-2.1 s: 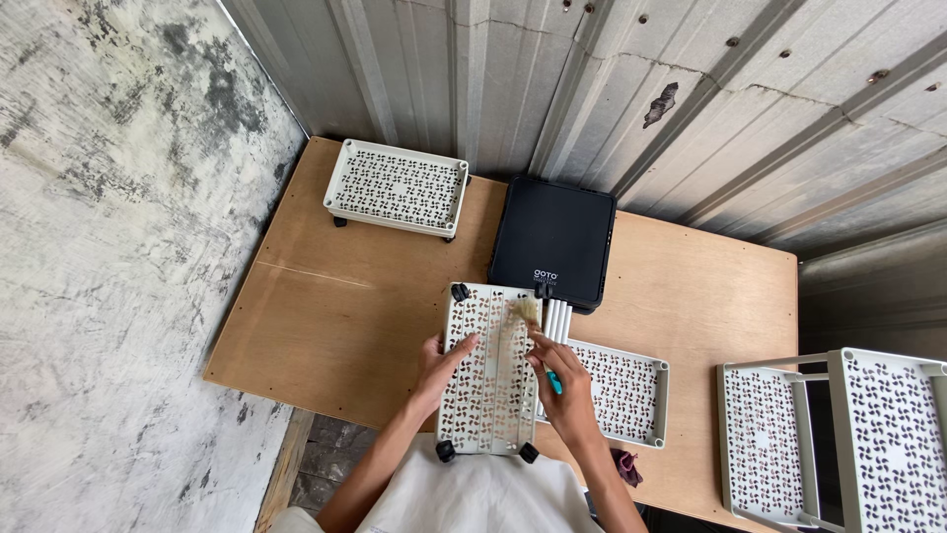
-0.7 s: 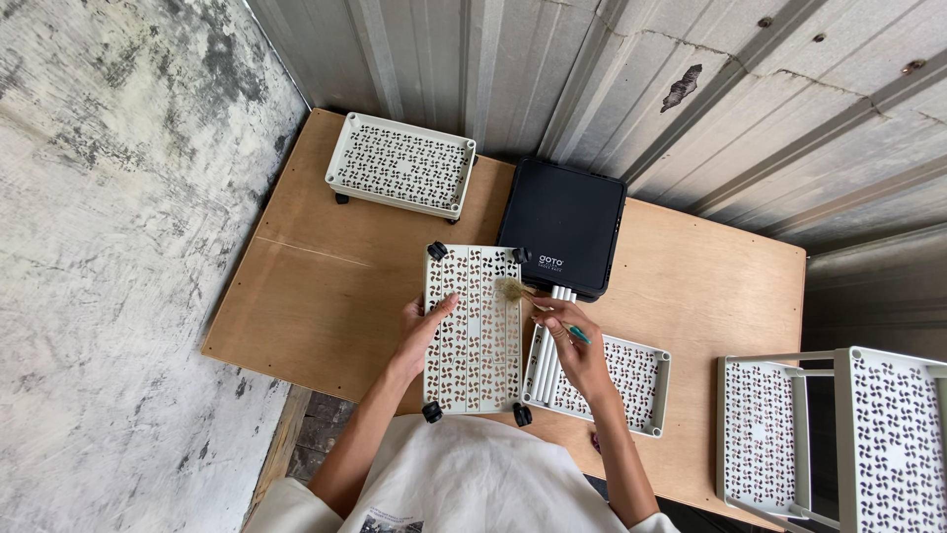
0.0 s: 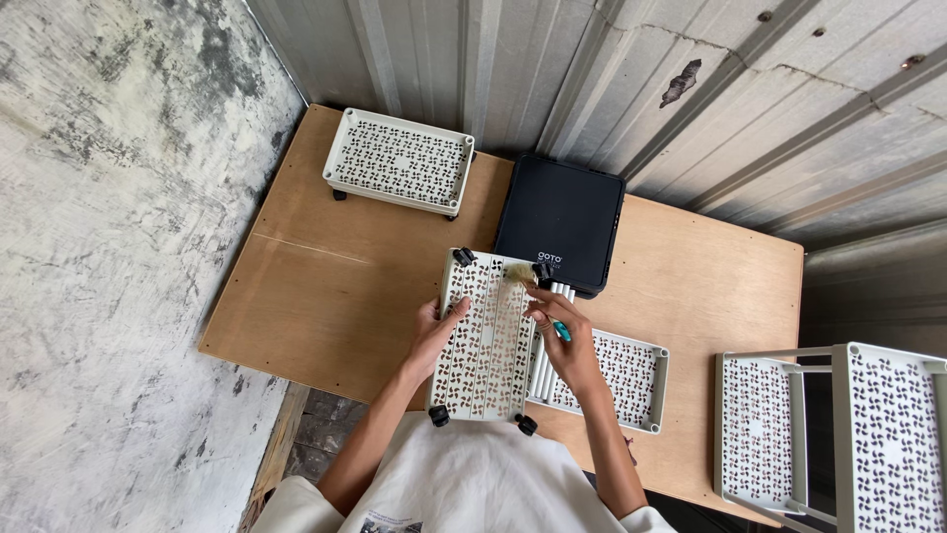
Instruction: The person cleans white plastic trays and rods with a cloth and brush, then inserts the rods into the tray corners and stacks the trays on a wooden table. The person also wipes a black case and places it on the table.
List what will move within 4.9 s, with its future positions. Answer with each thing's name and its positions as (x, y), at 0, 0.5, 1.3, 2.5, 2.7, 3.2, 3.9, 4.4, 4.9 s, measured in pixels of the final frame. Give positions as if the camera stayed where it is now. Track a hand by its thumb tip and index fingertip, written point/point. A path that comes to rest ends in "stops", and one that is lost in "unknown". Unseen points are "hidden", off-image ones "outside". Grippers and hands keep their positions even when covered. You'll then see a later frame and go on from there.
white perforated tray with black wheels: (485, 336) (482, 332) (490, 330) (466, 311) (480, 317) (476, 317) (422, 300) (480, 302) (462, 311)
paintbrush with teal-tipped handle: (543, 305) (542, 309) (509, 308) (504, 361) (484, 369) (474, 369) (659, 414) (692, 454) (688, 426)
left hand: (467, 302)/(470, 308) (451, 288)/(461, 304) (453, 291)/(472, 303) (411, 266)/(455, 275) (427, 269)/(464, 280) (423, 271)/(467, 275) (401, 279)/(407, 295) (498, 363)/(480, 354) (465, 360)/(467, 362)
right hand: (532, 314)/(527, 313) (539, 312)/(529, 315) (507, 306)/(498, 315) (497, 360)/(492, 370) (475, 365)/(470, 379) (467, 360)/(463, 375) (665, 381)/(659, 378) (698, 407)/(712, 422) (690, 388)/(694, 412)

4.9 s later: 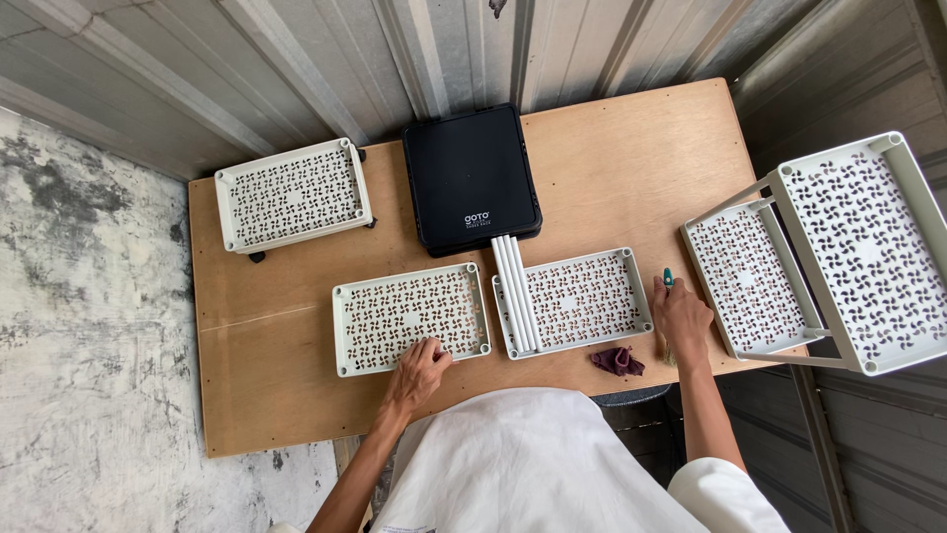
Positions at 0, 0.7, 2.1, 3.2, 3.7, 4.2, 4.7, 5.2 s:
maroon cloth: (617, 361) (617, 361) (617, 361) (630, 328) (571, 316) (520, 327) (524, 307) (545, 298)
white plastic rod: (528, 293) (528, 293) (550, 279) (619, 324) (595, 297) (545, 326) (533, 324) (544, 327)
left hand: (438, 360)/(440, 362) (454, 361)/(447, 358) (550, 341)/(549, 299) (616, 357)/(617, 331) (568, 331)/(577, 309) (536, 368)/(531, 342) (516, 365)/(508, 350) (516, 351)/(526, 356)
right hand: (657, 278)/(672, 296) (658, 279)/(675, 283) (560, 312)/(562, 306) (645, 341)/(646, 346) (623, 327)/(611, 313) (553, 327)/(541, 326) (540, 307)/(526, 305) (570, 290)/(554, 303)

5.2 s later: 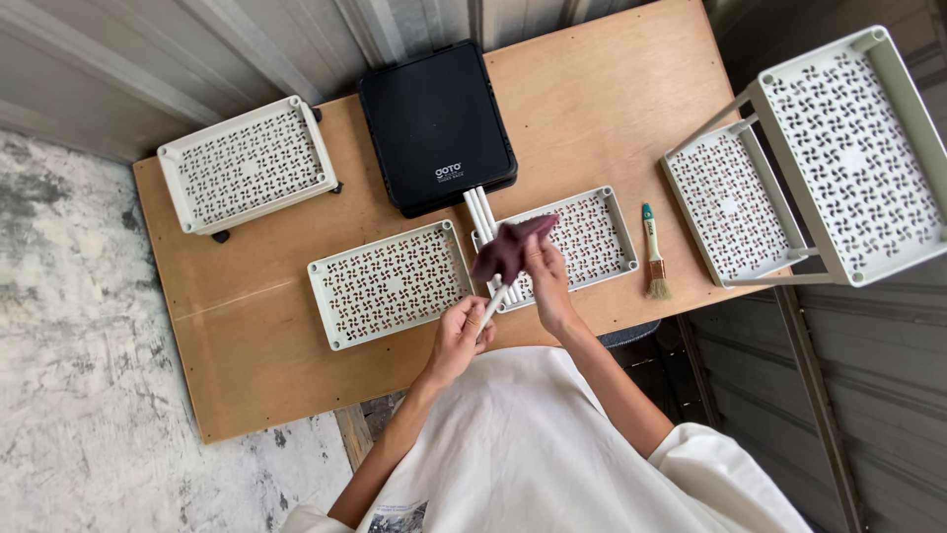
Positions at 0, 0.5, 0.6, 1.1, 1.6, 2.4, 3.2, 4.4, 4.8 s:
maroon cloth: (511, 249) (498, 253) (470, 279) (419, 299) (441, 262) (438, 342) (444, 332) (540, 338) (540, 338)
white plastic rod: (509, 278) (511, 252) (490, 246) (441, 277) (458, 269) (436, 312) (397, 300) (482, 295) (478, 321)
left hand: (482, 306)/(493, 310) (486, 320)/(494, 320) (473, 318)/(489, 323) (436, 342)/(455, 352) (443, 336)/(465, 342) (407, 290)/(422, 285) (369, 283)/(380, 284) (478, 328)/(462, 294) (482, 324)/(475, 312)
right hand: (532, 237)/(517, 252) (516, 244)/(511, 262) (486, 274)/(487, 291) (443, 286)/(437, 300) (468, 245)/(456, 262) (439, 305)/(430, 324) (452, 326)/(464, 331) (470, 311)/(469, 308) (464, 328)/(456, 320)

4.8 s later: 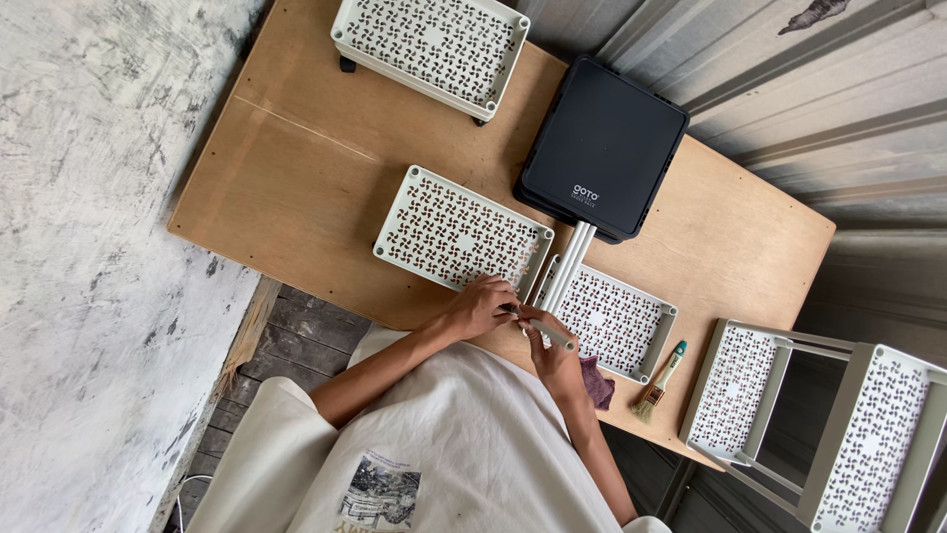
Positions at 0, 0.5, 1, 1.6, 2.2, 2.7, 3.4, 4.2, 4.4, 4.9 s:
maroon cloth: (596, 385) (596, 385) (596, 385) (596, 385) (618, 385) (633, 385) (629, 398) (604, 379) (619, 382) (637, 374)
white plastic rod: (545, 330) (537, 344) (534, 327) (522, 320) (575, 323) stops
white plastic rod: (571, 272) (571, 272) (571, 272) (564, 278) (638, 326) (613, 331) (625, 356) (622, 312) (632, 338) (631, 327)
left hand: (510, 322)/(513, 307) (508, 314)/(513, 305) (514, 319)/(513, 306) (513, 325)/(510, 301) (582, 389)/(595, 336) (575, 356)/(574, 350) (593, 374)/(573, 369) (586, 342)/(577, 348) (583, 354)/(578, 356) (587, 352)/(582, 350)
right hand: (523, 323)/(520, 312) (525, 324)/(519, 321) (561, 317)/(562, 299) (565, 274)/(565, 274) (631, 330)/(624, 327) (590, 367)/(621, 360) (652, 418)/(658, 396) (623, 375)/(600, 363) (641, 387)/(621, 369) (611, 400)/(612, 385)

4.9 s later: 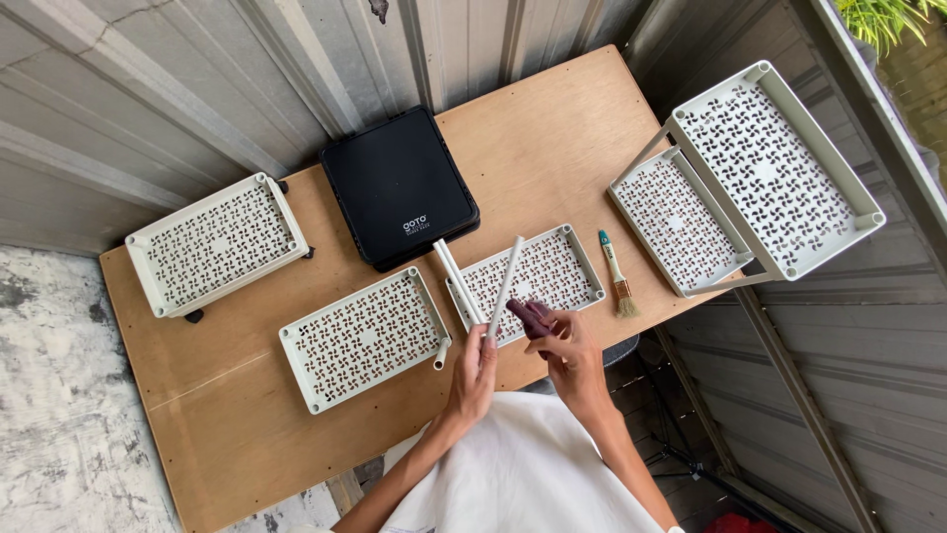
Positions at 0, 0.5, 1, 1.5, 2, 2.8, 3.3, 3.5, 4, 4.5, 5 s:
maroon cloth: (534, 320) (512, 321) (536, 269) (538, 260) (496, 266) (465, 281) stops
white plastic rod: (503, 292) (528, 299) (503, 297) (509, 275) (478, 280) (452, 296) stops
left hand: (493, 340)/(498, 338) (507, 345)/(503, 338) (485, 340)/(497, 352) (518, 345)/(505, 355) (752, 449)/(740, 424) outside outside outside outside outside outside
right hand: (547, 353)/(528, 345) (510, 323)/(501, 323) (514, 274)/(497, 274) (511, 254)/(500, 255) (475, 257)/(465, 265) (443, 278)/(435, 280) stops

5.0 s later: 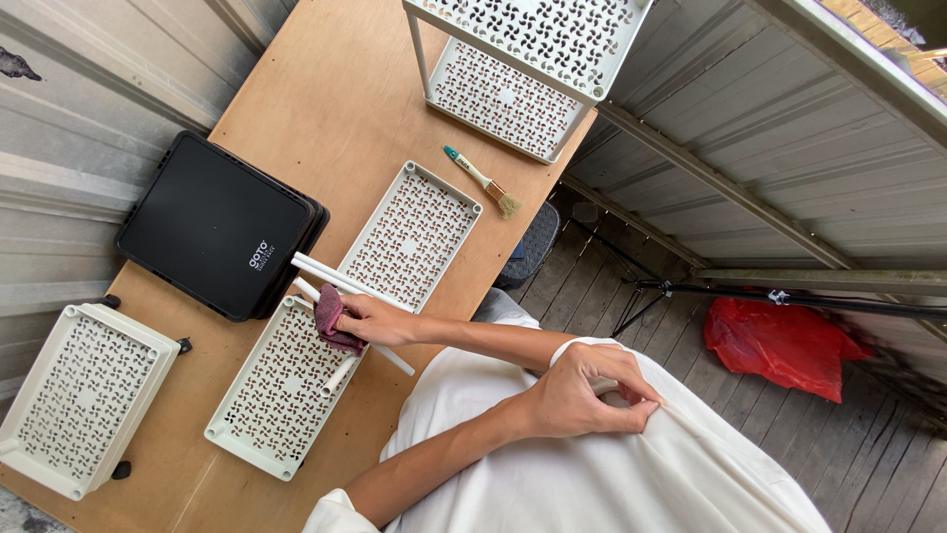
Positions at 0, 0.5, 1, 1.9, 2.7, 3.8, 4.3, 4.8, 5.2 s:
maroon cloth: (336, 318) (336, 317) (335, 314) (338, 314) (350, 306) (412, 355) (423, 338) (443, 323) (468, 331)
white plastic rod: (355, 326) (355, 326) (354, 323) (356, 322) (376, 311) (374, 326) (371, 304) (414, 311) (440, 322)
left hand: (647, 416)/(651, 411) (631, 373)/(635, 360) (665, 429)/(670, 415) (610, 342)/(602, 344) (661, 421)/(659, 418) (656, 469)/(666, 469) (364, 280)/(357, 255) (376, 285)/(392, 281) (403, 290)/(432, 288)
right hand: (328, 320)/(324, 323) (329, 322)/(328, 327) (330, 317)/(327, 320) (331, 319)/(327, 322) (351, 298)/(362, 315) (409, 356)/(410, 369) (414, 328)/(420, 344) (434, 308)/(424, 315) (451, 321)/(449, 337)

